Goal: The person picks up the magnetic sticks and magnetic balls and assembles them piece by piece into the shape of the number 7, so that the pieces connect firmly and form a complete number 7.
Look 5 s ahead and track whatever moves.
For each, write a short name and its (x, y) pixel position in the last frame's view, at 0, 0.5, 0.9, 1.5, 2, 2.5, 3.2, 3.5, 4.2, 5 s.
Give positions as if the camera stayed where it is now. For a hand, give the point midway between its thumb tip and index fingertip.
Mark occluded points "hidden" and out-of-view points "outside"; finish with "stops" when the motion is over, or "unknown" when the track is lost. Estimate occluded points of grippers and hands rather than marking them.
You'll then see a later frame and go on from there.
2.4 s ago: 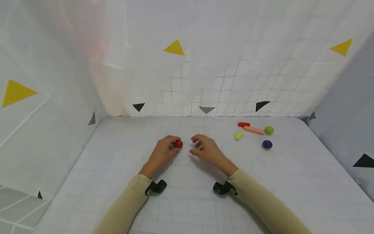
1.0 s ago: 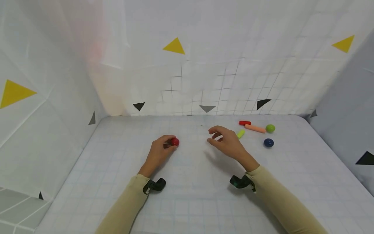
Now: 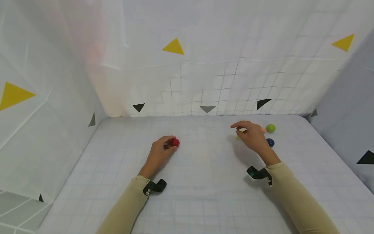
short yellow-green magnetic stick: (239, 137) (241, 134) (240, 135) (240, 135) (238, 131) (234, 129) (224, 129) (220, 129) (209, 130) (197, 132)
right hand: (238, 129) (245, 132) (245, 134) (245, 135) (243, 132) (239, 129) (229, 130) (224, 130) (213, 130) (200, 133)

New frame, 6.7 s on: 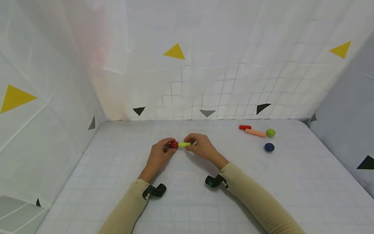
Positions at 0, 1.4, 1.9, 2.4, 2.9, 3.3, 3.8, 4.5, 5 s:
right hand: (189, 145) (203, 143) (213, 143) (223, 142) (232, 140) (241, 139) (252, 138) (267, 137) (270, 144)

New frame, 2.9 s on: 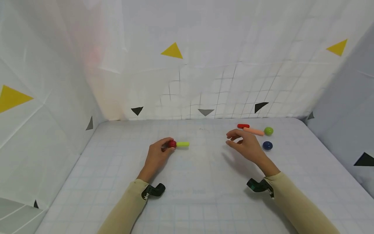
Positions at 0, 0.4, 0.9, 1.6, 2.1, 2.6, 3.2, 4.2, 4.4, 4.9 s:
dark blue magnetic ball: (267, 146) (267, 146) (267, 146) (267, 146) (267, 145) (268, 144) (267, 142) (264, 137) (263, 136) (255, 137)
right hand: (231, 139) (239, 138) (250, 136) (265, 135) (268, 143) (269, 144) (266, 144) (267, 137) (265, 137) (257, 137)

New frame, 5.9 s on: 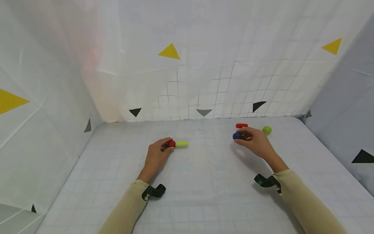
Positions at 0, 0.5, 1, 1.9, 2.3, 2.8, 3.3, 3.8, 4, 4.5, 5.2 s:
dark blue magnetic ball: (237, 136) (229, 136) (222, 137) (208, 138) (202, 140) (196, 141) (193, 142) stops
right hand: (240, 137) (232, 138) (225, 139) (210, 140) (204, 141) (198, 142) stops

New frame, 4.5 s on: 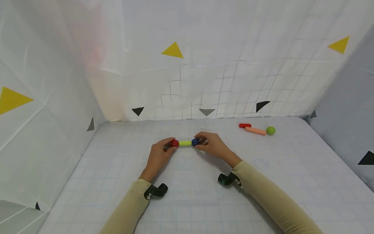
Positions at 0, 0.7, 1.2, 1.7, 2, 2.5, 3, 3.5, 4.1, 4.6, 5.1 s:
right hand: (199, 143) (199, 144) (213, 139) (226, 136) (235, 130) (247, 127) (255, 124) (259, 126) (256, 128) (257, 132) (254, 132)

